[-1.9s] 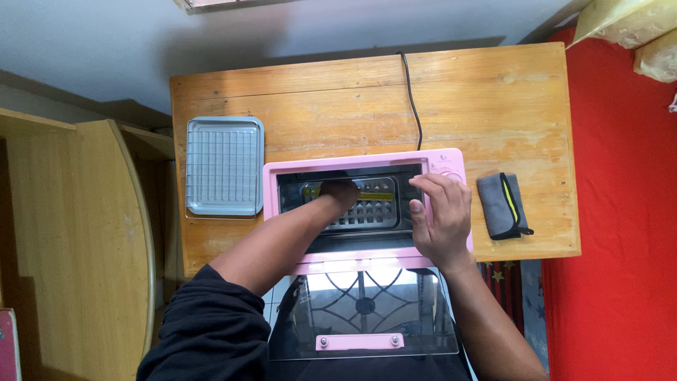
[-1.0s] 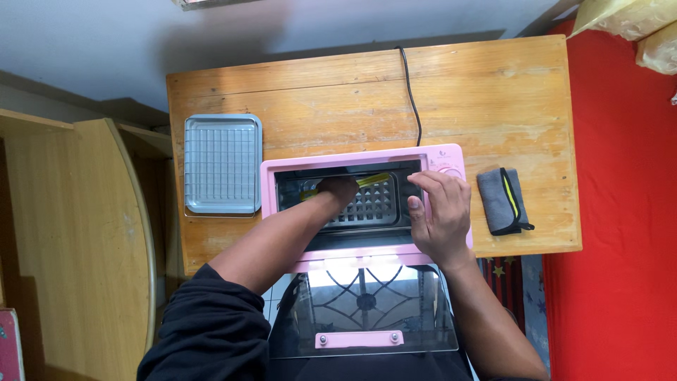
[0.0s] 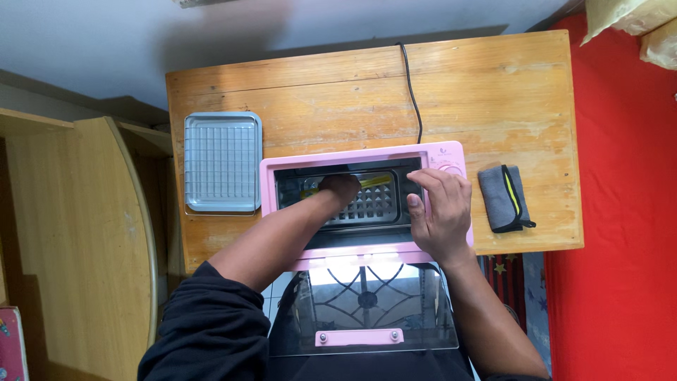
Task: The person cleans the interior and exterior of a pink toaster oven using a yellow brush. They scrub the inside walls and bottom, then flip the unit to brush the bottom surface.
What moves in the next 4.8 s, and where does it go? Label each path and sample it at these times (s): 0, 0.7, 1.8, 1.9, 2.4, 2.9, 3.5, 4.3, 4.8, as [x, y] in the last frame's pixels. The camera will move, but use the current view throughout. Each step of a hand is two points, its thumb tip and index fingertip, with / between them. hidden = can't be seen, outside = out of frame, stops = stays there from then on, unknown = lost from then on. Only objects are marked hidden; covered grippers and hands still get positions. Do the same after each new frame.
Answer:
left hand: [346, 192]/[347, 188] [346, 186]/[347, 179] [353, 180]/[346, 174] [355, 173]/[348, 169] [349, 190]/[349, 187] [350, 195]/[350, 191] [351, 198]/[349, 194] [353, 194]/[352, 192] [351, 200]/[353, 198]
right hand: [408, 194]/[413, 177] [407, 193]/[412, 176] [429, 187]/[436, 166] [427, 188]/[436, 168] [426, 187]/[432, 170] stops

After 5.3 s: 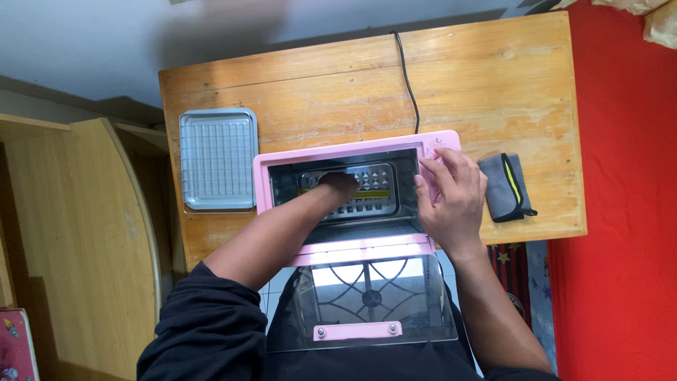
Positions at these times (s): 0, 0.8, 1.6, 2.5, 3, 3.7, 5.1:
yellow cleaning brush: [354, 194] [355, 181] [357, 175] stops
left hand: [347, 189]/[350, 189] [348, 186]/[349, 186] [346, 181]/[346, 175] [338, 187]/[344, 178] [342, 184]/[345, 179] [343, 181]/[345, 178] [351, 174]/[350, 177]

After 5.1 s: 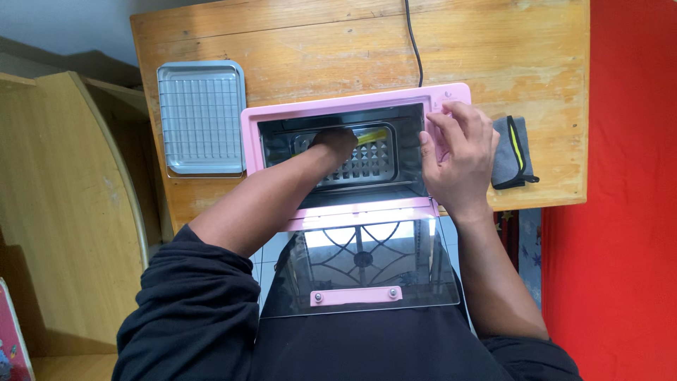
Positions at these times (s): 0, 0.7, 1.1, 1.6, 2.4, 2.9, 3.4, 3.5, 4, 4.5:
yellow cleaning brush: [353, 140] [353, 138] [352, 155] [351, 157] [355, 145] [354, 146] [356, 155] [356, 160] [350, 179] [353, 142]
left hand: [348, 142]/[346, 145] [341, 153]/[343, 150] [342, 154]/[343, 149] [343, 155]/[344, 151] [344, 153]/[346, 151] [342, 154]/[344, 148] [344, 161]/[345, 156] [346, 166]/[347, 162] [342, 179]/[348, 173] [341, 157]/[343, 147]
right hand: [423, 137]/[432, 118] [422, 135]/[429, 118] [422, 137]/[429, 118] [422, 137]/[430, 119] [419, 137]/[434, 98] [418, 137]/[432, 104] stops

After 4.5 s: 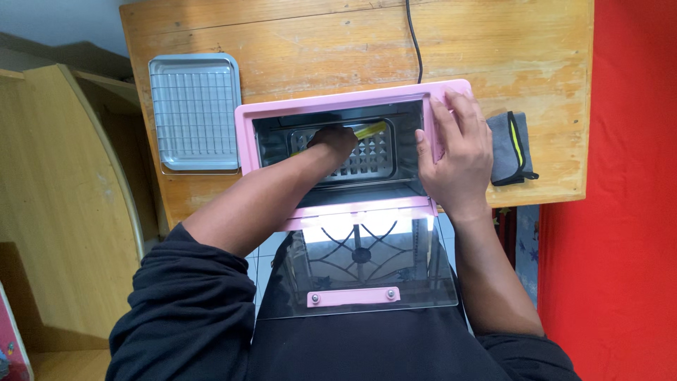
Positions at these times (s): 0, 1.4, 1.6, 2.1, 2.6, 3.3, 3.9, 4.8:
yellow cleaning brush: [352, 137] [340, 169] [345, 169] [343, 166] [333, 156] [323, 149] [353, 153] [377, 169]
left hand: [339, 152]/[342, 141] [335, 168]/[340, 163] [338, 168]/[342, 163] [332, 169]/[335, 164] [323, 170]/[329, 155] [312, 176]/[313, 150] [338, 185]/[347, 160] [362, 203]/[372, 176]
right hand: [419, 135]/[434, 102] [424, 136]/[439, 103] [424, 136]/[439, 104] [424, 135]/[439, 102] [425, 134]/[440, 101] [427, 133]/[440, 103] [390, 181]/[389, 153] [354, 223]/[347, 202]

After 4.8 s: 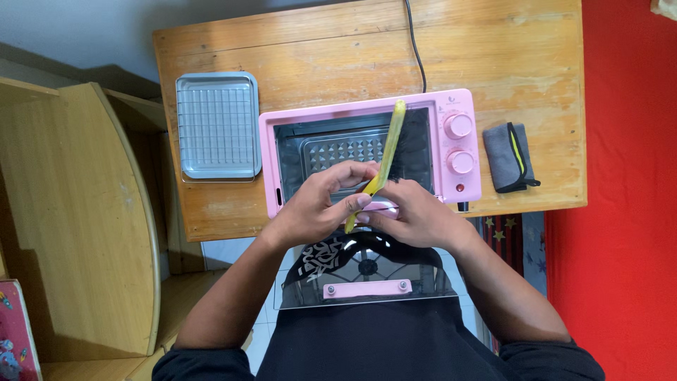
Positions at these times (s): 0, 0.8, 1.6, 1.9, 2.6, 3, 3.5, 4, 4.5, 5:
yellow cleaning brush: [384, 169] [425, 101] [449, 92] [459, 96] [451, 139] [445, 144] [419, 124] [415, 120] [406, 158] [407, 164]
pink toaster oven: [369, 158] [369, 158] [369, 164] [373, 165] [364, 157] [366, 155] [359, 155] [355, 156] [344, 160] [342, 158]
left hand: [371, 200]/[379, 176] [290, 165]/[266, 124] [272, 177]/[287, 118] [269, 174]/[290, 114] [275, 127]/[316, 86] [287, 133]/[307, 83] [309, 227]/[290, 200] [315, 230]/[301, 204] [280, 204]/[273, 177] [264, 191]/[256, 166]
right hand: [362, 221]/[356, 201] [423, 162]/[411, 162] [447, 130]/[444, 118] [456, 139]/[451, 123] [449, 180]/[445, 164] [444, 188]/[443, 171] [427, 161]/[429, 138] [425, 160]/[424, 144] [414, 197]/[416, 181] [418, 205]/[418, 187]

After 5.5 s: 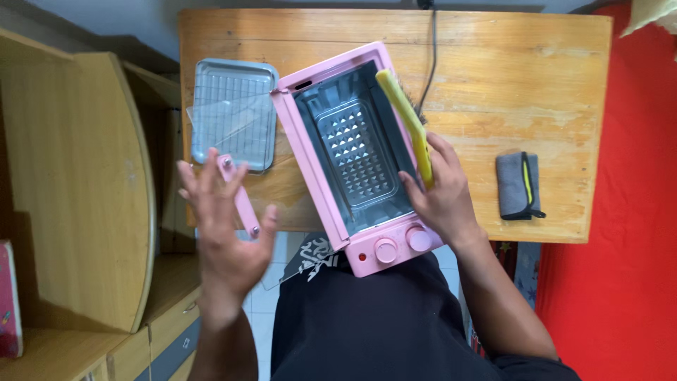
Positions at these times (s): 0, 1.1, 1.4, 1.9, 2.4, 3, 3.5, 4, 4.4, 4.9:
yellow cleaning brush: [411, 125] [438, 142] [443, 138] [399, 177] [390, 190] [369, 191] [371, 189] [369, 199] [380, 202] [381, 201]
pink toaster oven: [359, 159] [372, 157] [366, 155] [370, 149] stops
left hand: [269, 207]/[244, 164] [263, 164]/[276, 152] [307, 213]/[312, 191] [346, 224]/[350, 193] [363, 234]/[345, 191] [357, 228]/[347, 193] [358, 228]/[340, 187] [341, 221]/[330, 173] stops
right hand: [401, 176]/[416, 145] [412, 183]/[422, 167] [422, 185]/[442, 191] [422, 214]/[424, 186] [397, 194]/[401, 188] [360, 202]/[365, 187] [363, 202]/[371, 190] [364, 211]/[361, 196] [373, 213]/[374, 197] [369, 211]/[372, 196]

